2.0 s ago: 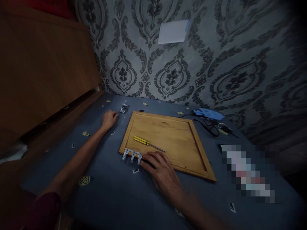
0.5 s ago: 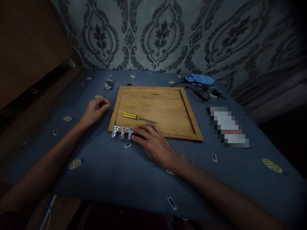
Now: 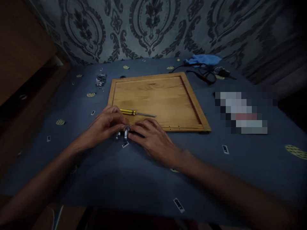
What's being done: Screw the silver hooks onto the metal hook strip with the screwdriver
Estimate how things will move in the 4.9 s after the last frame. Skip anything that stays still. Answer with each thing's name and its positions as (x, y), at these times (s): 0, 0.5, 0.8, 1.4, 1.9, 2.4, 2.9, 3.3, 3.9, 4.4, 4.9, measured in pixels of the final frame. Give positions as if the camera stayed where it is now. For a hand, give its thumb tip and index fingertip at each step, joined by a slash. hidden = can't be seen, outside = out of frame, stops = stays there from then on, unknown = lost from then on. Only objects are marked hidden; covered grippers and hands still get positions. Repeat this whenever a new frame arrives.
left hand: (127, 124)/(126, 126) (128, 125)/(127, 128) (129, 126)/(127, 129) (130, 127)/(126, 129) (132, 126)/(126, 129) (129, 127)/(126, 129) (127, 130)/(125, 122) (126, 144)/(124, 128) (130, 140)/(126, 128) stops
right hand: (134, 139)/(125, 136) (132, 139)/(126, 136) (133, 139)/(125, 136) (134, 138)/(126, 135) (133, 139)/(126, 136) (133, 138)/(126, 136) (133, 138)/(126, 135) (134, 138)/(126, 137) (134, 137)/(126, 137) (134, 138)/(127, 137) (139, 117)/(127, 108)

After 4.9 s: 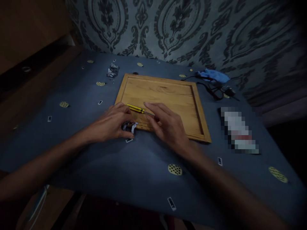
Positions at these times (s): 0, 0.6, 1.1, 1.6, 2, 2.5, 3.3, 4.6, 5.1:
yellow and black screwdriver: (142, 111) (155, 93) (147, 103) (147, 104) (146, 103) (145, 104) (147, 103) (146, 101) (143, 101)
right hand: (149, 116)/(139, 104) (147, 99)/(147, 93) (137, 104)/(142, 100) (137, 106)/(143, 105) (136, 107)/(142, 106) (130, 108)/(138, 102) (134, 107)/(149, 111) (133, 102)/(144, 107) (132, 99)/(142, 95)

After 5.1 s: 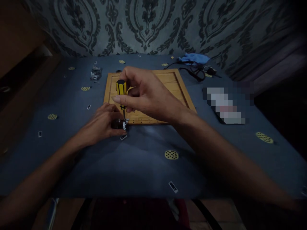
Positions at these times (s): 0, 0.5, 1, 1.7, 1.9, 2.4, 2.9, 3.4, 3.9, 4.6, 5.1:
yellow and black screwdriver: (122, 96) (126, 97) (124, 98) (117, 100) (119, 98) (118, 96) (122, 94) (120, 97) (123, 94) stops
right hand: (111, 96)/(120, 91) (112, 96)/(127, 95) (111, 98)/(124, 98) (106, 103)/(123, 100) (107, 100)/(126, 97) (108, 99)/(124, 100) (108, 98)/(125, 98) (109, 100)/(127, 100) (112, 97)/(125, 97) stops

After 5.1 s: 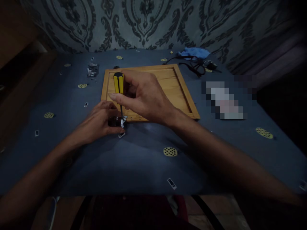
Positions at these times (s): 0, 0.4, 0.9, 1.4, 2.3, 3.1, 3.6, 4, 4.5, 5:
yellow and black screwdriver: (119, 91) (119, 91) (121, 92) (123, 91) (126, 87) (127, 91) (129, 87) (140, 96) (138, 96) (138, 95)
right hand: (109, 93)/(121, 95) (108, 94)/(122, 96) (107, 99)/(115, 97) unknown

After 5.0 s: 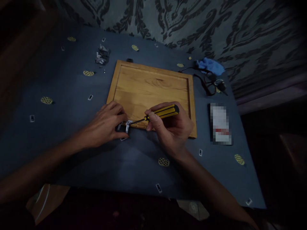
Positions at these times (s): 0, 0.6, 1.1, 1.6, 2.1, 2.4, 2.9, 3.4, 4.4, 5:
yellow and black screwdriver: (157, 115) (153, 115) (149, 112) (146, 108) (138, 106) (134, 105) (133, 107) (134, 109) (141, 105) (139, 109)
right hand: (147, 112)/(152, 112) (143, 114)/(146, 112) (137, 114)/(141, 109) (128, 114)/(140, 110) (124, 111)/(138, 113) (121, 110)/(131, 113) (119, 111)/(132, 115) (121, 116)/(131, 117) (126, 110)/(138, 111) (120, 116)/(141, 116)

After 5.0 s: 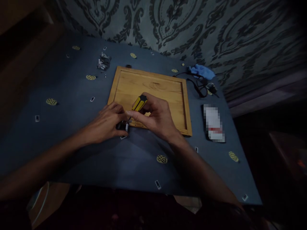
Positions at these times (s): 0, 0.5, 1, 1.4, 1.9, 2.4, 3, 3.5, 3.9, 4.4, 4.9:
right hand: (121, 112)/(139, 113) (129, 115)/(138, 117) (123, 113)/(135, 116) (123, 112)/(136, 116) (129, 107)/(141, 114) (127, 110)/(136, 114) (133, 113)/(131, 108) (126, 113)/(136, 114) (125, 113)/(135, 112) (125, 111)/(135, 112) (130, 106)/(140, 111)

